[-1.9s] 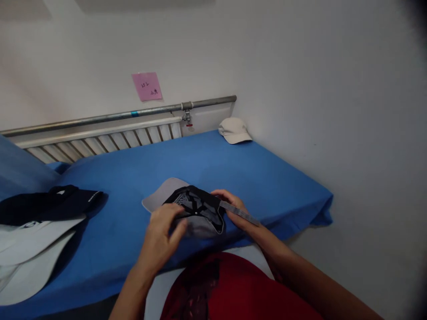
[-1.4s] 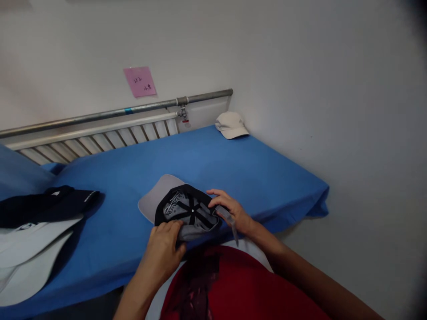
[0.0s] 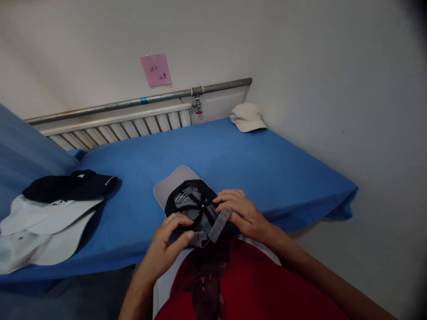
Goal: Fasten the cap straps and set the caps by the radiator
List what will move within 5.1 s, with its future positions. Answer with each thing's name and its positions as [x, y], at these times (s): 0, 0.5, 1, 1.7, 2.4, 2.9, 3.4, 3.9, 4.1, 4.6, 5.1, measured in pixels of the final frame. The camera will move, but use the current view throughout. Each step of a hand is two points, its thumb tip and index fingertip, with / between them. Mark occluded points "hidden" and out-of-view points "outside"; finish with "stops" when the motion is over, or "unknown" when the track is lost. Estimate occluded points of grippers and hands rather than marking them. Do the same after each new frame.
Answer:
left hand: [191, 231]/[194, 225] [198, 243]/[198, 245] [184, 233]/[190, 237] [179, 256]/[189, 247] [183, 238]/[185, 242] [187, 235]/[189, 237] [182, 233]/[184, 233] [182, 230]/[181, 230] [183, 229]/[182, 228] [186, 227]/[186, 226] [189, 228]/[188, 228]
right hand: [224, 211]/[216, 213] [211, 231]/[197, 231] [198, 218]/[190, 220] [198, 209]/[196, 213] [194, 226]/[194, 230] [190, 233]/[194, 231] [194, 218]/[191, 224] [195, 223]/[189, 224] [194, 224]/[194, 224] [195, 224]/[197, 227] [195, 229]/[197, 231]

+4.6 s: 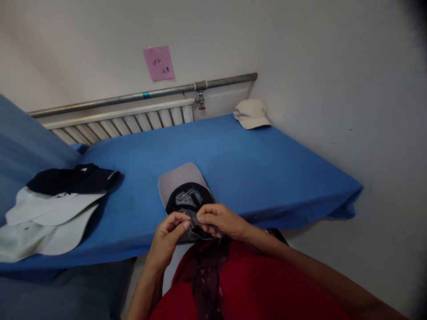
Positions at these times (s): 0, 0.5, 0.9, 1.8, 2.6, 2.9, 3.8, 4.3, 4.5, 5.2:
left hand: [189, 221]/[189, 220] [192, 222]/[191, 223] [194, 223]/[193, 223] [194, 222]/[194, 224] [198, 224]/[196, 225] [197, 226]/[197, 224] [198, 230]/[199, 221] [194, 227]/[197, 230] [195, 228]/[196, 230] [196, 234]/[198, 234]
right hand: [198, 218]/[199, 222] [198, 223]/[200, 226] [198, 224]/[199, 226] [200, 227]/[199, 223] [201, 229]/[195, 229] [203, 231]/[198, 231] [202, 212]/[204, 209] [205, 215]/[205, 214] [203, 220]/[203, 220] [203, 231]/[199, 225]

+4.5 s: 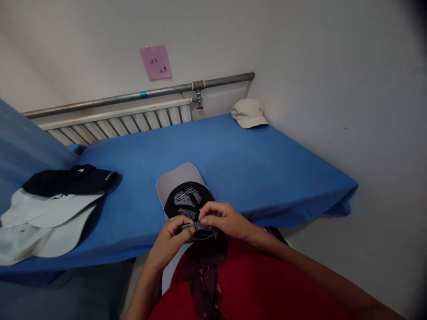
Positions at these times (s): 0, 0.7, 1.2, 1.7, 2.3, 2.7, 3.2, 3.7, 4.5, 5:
left hand: [193, 227]/[195, 229] [195, 234]/[196, 233] [194, 234]/[195, 231] [193, 230]/[191, 224] [194, 229]/[192, 223] [191, 229]/[189, 222] [192, 226]/[191, 225] [193, 227]/[192, 227] [185, 236]/[182, 240] [178, 241]/[175, 245]
right hand: [201, 220]/[201, 219] [201, 231]/[198, 224] [198, 226]/[199, 222] [196, 221]/[200, 218] [194, 222]/[198, 219] [197, 226]/[193, 220] [195, 226]/[196, 223] [196, 227]/[196, 225] [201, 227]/[199, 228] [195, 246]/[189, 238]

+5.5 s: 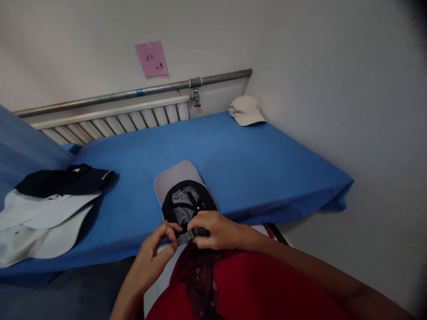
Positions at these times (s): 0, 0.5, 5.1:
left hand: [177, 240]/[176, 240] [190, 231]/[187, 247] unknown
right hand: [196, 240]/[188, 236] [206, 227]/[196, 219] unknown

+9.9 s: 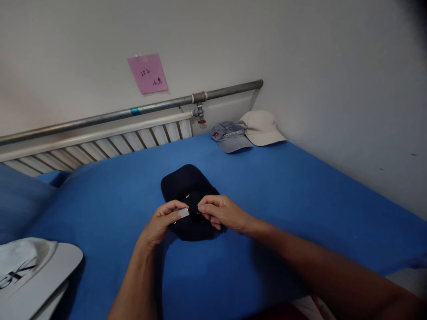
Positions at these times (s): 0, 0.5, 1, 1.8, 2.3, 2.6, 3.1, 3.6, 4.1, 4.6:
right hand: [198, 207]/[200, 213] [200, 210]/[203, 215] [201, 210]/[203, 216] [200, 213]/[202, 219] [199, 214]/[199, 220] [198, 216]/[200, 222] [197, 218]/[200, 223] [198, 212]/[199, 217] [197, 213]/[198, 218] [199, 213]/[198, 213]

